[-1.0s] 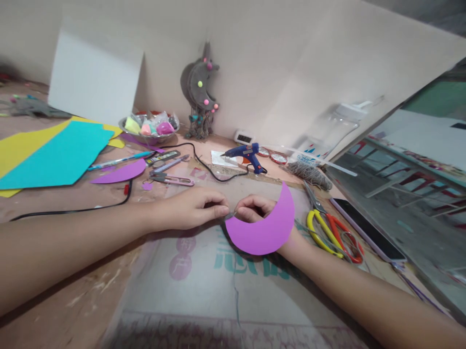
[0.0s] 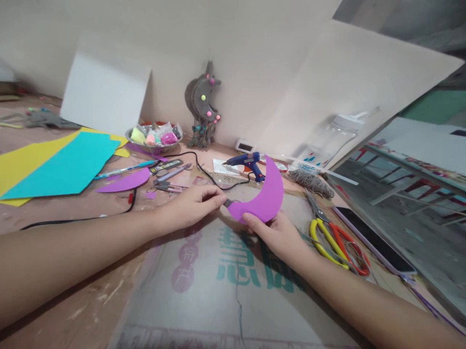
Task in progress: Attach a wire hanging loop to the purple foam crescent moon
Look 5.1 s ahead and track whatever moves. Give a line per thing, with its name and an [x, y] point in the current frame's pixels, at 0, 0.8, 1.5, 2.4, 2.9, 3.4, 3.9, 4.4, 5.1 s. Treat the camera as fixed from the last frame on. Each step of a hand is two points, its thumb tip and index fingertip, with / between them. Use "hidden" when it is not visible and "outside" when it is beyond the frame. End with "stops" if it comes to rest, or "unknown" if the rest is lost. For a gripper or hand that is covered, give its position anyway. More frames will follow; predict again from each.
purple foam crescent moon: [267, 202] [264, 204] [275, 234] [266, 204] [267, 199] [343, 66] [340, 26] [353, 1] outside
gray twine strand: [228, 203] [229, 204] [233, 221] [229, 203] [232, 204] [301, 180] [283, 119] [290, 135] [296, 125]
left hand: [227, 198]/[220, 210] [227, 201]/[227, 203] [229, 216]/[229, 218] [227, 199]/[225, 205] [227, 198]/[224, 206] unknown
right hand: [243, 214]/[245, 222] [262, 213]/[251, 210] [241, 216]/[240, 220] [286, 200]/[266, 210] [257, 198]/[253, 213] [346, 49]/[330, 89] [350, 13]/[336, 32] outside/[343, 12] outside

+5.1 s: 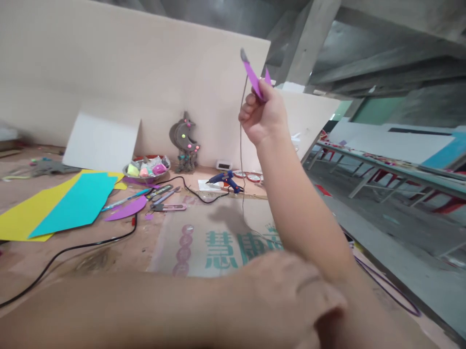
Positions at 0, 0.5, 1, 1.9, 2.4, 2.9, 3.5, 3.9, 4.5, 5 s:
purple foam crescent moon: [257, 86] [263, 93] [264, 91] [258, 95] [258, 94] [251, 139] [269, 171] [274, 169] [251, 198] [227, 249]
gray twine strand: [241, 155] [251, 162] [253, 162] [247, 158] [251, 167] [256, 210] [256, 211] [254, 205] [250, 231] [233, 210]
left hand: [322, 321]/[344, 305] [307, 293]/[325, 274] [321, 318]/[332, 297] [299, 245]/[291, 248] unknown
right hand: [258, 78]/[255, 92] [266, 86]/[262, 97] [268, 81]/[265, 93] [258, 86]/[258, 98] [260, 82]/[261, 97] [243, 138]/[247, 159] [263, 170]/[264, 184] [269, 165]/[269, 180] [243, 204]/[238, 205] [236, 235]/[222, 221]

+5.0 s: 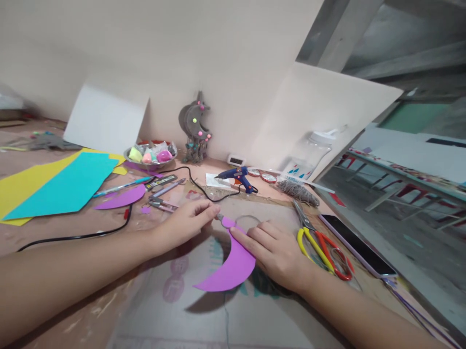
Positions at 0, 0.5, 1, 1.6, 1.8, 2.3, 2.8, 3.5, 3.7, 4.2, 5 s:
purple foam crescent moon: [236, 269] [221, 265] [219, 265] [218, 263] [217, 262] [216, 259] [214, 263] stops
blue hot glue gun: [238, 174] [238, 174] [238, 174] [238, 174] [239, 175] [270, 194] [266, 234] [260, 236] [262, 234] [260, 238] [264, 234]
gray twine strand: [248, 217] [238, 235] [236, 237] [251, 217] [249, 217] [231, 231] [225, 234] [224, 237] [224, 237] [224, 236] [226, 240]
right hand: [249, 249]/[232, 230] [244, 228]/[237, 216] [244, 224]/[240, 227] [239, 183]/[242, 178] [236, 181]/[241, 182] [264, 203]/[258, 206] [253, 244]/[257, 248] [248, 245]/[258, 247] [249, 241]/[259, 244] [246, 247]/[256, 247] [253, 240]/[259, 242]

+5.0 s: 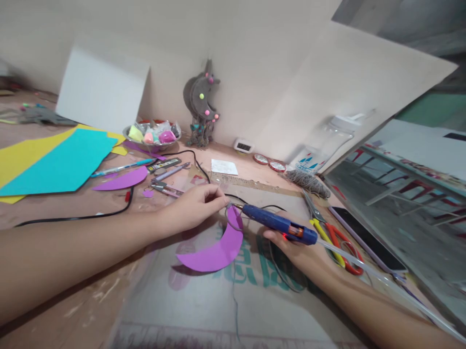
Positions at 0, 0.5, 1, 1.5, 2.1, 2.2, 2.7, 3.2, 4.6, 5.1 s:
purple foam crescent moon: [223, 253] [223, 253] [226, 250] [226, 249] [226, 252] [225, 252] [225, 251] [226, 254] [224, 262] [225, 269]
blue hot glue gun: [280, 225] [278, 228] [284, 222] [279, 165] [246, 158] stops
gray twine strand: [236, 229] [236, 227] [241, 228] [242, 227] [256, 212] [258, 210] [242, 226] [250, 218] [242, 216] [238, 219]
left hand: [230, 199]/[223, 208] [230, 200]/[224, 208] [231, 199]/[223, 208] [231, 199]/[223, 208] [230, 201]/[224, 209] [230, 200]/[223, 209] [231, 197]/[220, 207] [232, 199]/[220, 208] [232, 209]/[224, 218] [233, 213]/[224, 223]
right hand: [264, 230]/[269, 232] [261, 234]/[269, 236] [267, 225]/[272, 228] [268, 169]/[266, 169] [244, 164]/[248, 170] [247, 167]/[250, 167] [248, 230]/[246, 199] [261, 219]/[249, 212] [243, 225]/[237, 198] [244, 219]/[241, 222]

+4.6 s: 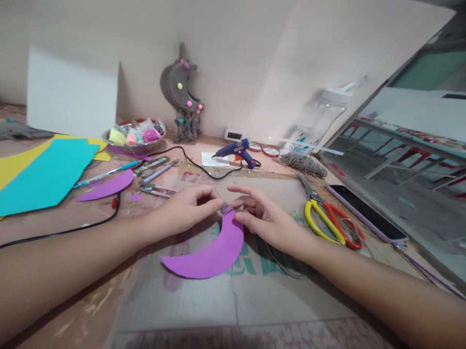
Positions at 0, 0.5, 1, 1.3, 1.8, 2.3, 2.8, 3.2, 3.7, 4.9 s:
purple foam crescent moon: [220, 256] [221, 263] [223, 271] [223, 270] [223, 267] [223, 270] [226, 275] [226, 267] [224, 264] [217, 263]
gray twine strand: [234, 207] [231, 211] [230, 212] [229, 215] [232, 213] [232, 212] [229, 217] [231, 215] [230, 212] [262, 226]
left hand: [223, 202]/[216, 212] [224, 206]/[217, 216] [226, 210]/[218, 219] [227, 211]/[220, 221] [226, 210]/[220, 221] [226, 210]/[220, 220] [227, 214]/[221, 222] [229, 213]/[227, 217] [229, 217]/[229, 212] [227, 216]/[227, 219]
right hand: [235, 216]/[227, 190] [237, 210]/[235, 213] [236, 210]/[234, 212] [238, 208]/[231, 209] [232, 220]/[227, 199] [234, 215]/[232, 208] [234, 211]/[235, 214] [234, 213]/[233, 220] [234, 213]/[233, 222] [252, 184]/[244, 184]

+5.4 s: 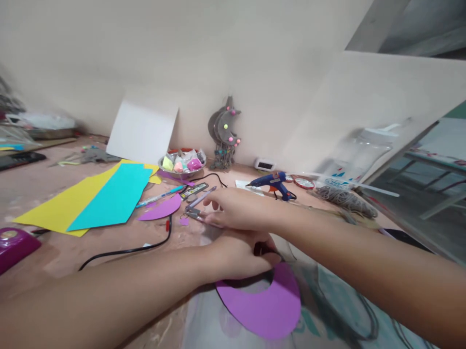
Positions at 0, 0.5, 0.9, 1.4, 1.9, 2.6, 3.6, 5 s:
purple foam crescent moon: [271, 313] [268, 309] [271, 303] [271, 311] [272, 315] [272, 309] [268, 311] [268, 310]
small metal snips: [199, 215] [222, 194] [304, 237] [286, 253] stops
gray twine strand: [306, 264] [312, 266] [291, 246] [302, 236] stops
left hand: [276, 258]/[276, 257] [277, 258]/[276, 259] [276, 248]/[274, 254] [277, 253]/[272, 259] [278, 255]/[272, 261] [276, 253]/[272, 259] stops
right hand: [208, 221]/[204, 209] [235, 190]/[225, 183] [316, 244]/[297, 228] [305, 260]/[288, 244] [302, 260]/[286, 246] [307, 259]/[289, 245] stops

